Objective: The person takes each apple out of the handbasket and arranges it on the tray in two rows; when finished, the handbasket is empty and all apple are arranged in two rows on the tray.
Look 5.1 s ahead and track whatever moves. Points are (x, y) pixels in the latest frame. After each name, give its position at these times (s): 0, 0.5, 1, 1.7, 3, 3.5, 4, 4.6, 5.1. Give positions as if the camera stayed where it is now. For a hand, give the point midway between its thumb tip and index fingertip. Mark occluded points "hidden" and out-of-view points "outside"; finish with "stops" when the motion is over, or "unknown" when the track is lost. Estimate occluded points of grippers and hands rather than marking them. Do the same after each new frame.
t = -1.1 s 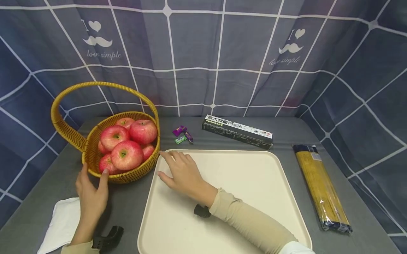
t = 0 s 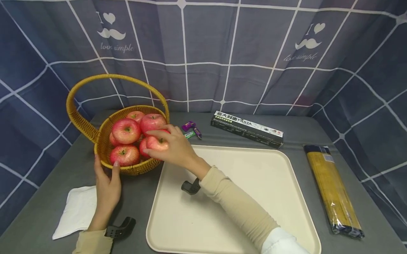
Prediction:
red apple: (158, 143) (176, 153) stops
red apple: (153, 124) (153, 124) (153, 124) (151, 125) (206, 149) (211, 156) stops
right hand: (144, 144) (166, 150) (163, 139) (141, 125) (204, 153) (211, 161) (208, 157) (147, 142) (118, 127)

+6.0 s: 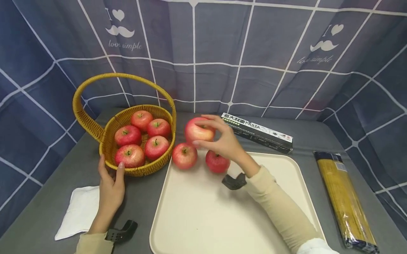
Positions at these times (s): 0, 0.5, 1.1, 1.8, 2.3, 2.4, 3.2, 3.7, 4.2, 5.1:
red apple: (200, 132) (259, 161) stops
red apple: (156, 147) (156, 147) (156, 147) (156, 147) (154, 149) (154, 149) (201, 147) (297, 159) (295, 171) (294, 171)
right hand: (193, 133) (254, 162) (253, 162) (171, 142) (142, 148) (142, 148) (194, 144) (290, 155) (293, 168) (202, 157)

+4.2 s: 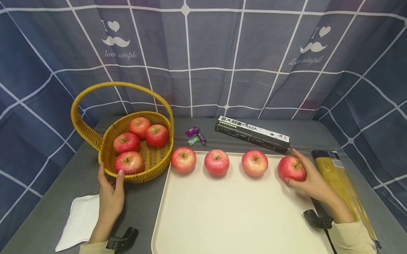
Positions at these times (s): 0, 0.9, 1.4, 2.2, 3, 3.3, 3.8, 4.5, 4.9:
red apple: (129, 164) (129, 164) (127, 163) (132, 148) (176, 216) (173, 219) stops
red apple: (157, 135) (157, 135) (157, 135) (157, 135) (157, 135) (157, 135) (157, 135) (155, 136) (150, 142)
right hand: (290, 167) (200, 160) (121, 163) (120, 147) (165, 226) (164, 230) (161, 173) (144, 113) (140, 131)

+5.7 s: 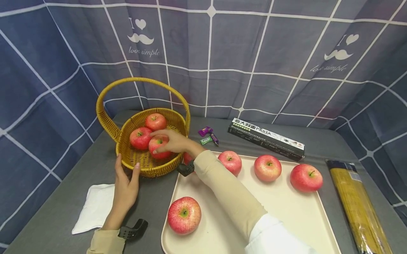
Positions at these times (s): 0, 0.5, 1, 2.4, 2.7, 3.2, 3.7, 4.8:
red apple: (160, 147) (193, 163) (231, 214) (231, 226) stops
red apple: (141, 138) (141, 138) (141, 138) (141, 138) (141, 138) (141, 138) (141, 139) (159, 154)
right hand: (148, 145) (181, 164) (220, 222) (231, 200) (209, 163) (154, 127) (138, 132) (147, 156)

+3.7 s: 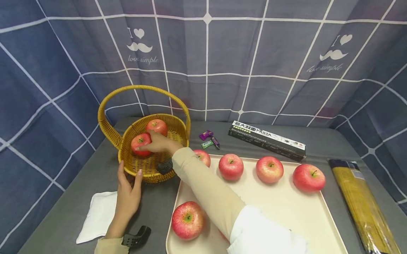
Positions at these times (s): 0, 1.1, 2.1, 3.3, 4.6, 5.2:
red apple: (142, 145) (160, 158) (280, 220) (281, 224) stops
red apple: (157, 128) (157, 128) (157, 128) (157, 128) (156, 129) (139, 146)
right hand: (139, 138) (148, 161) (275, 229) (242, 157) (153, 124) (138, 142)

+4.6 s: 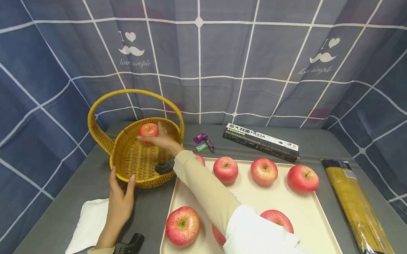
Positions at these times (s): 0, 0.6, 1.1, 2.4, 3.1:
red apple: (149, 133) (131, 151) (145, 168) (328, 232) (327, 238)
right hand: (146, 128) (130, 147) (133, 169) (325, 234) (322, 239)

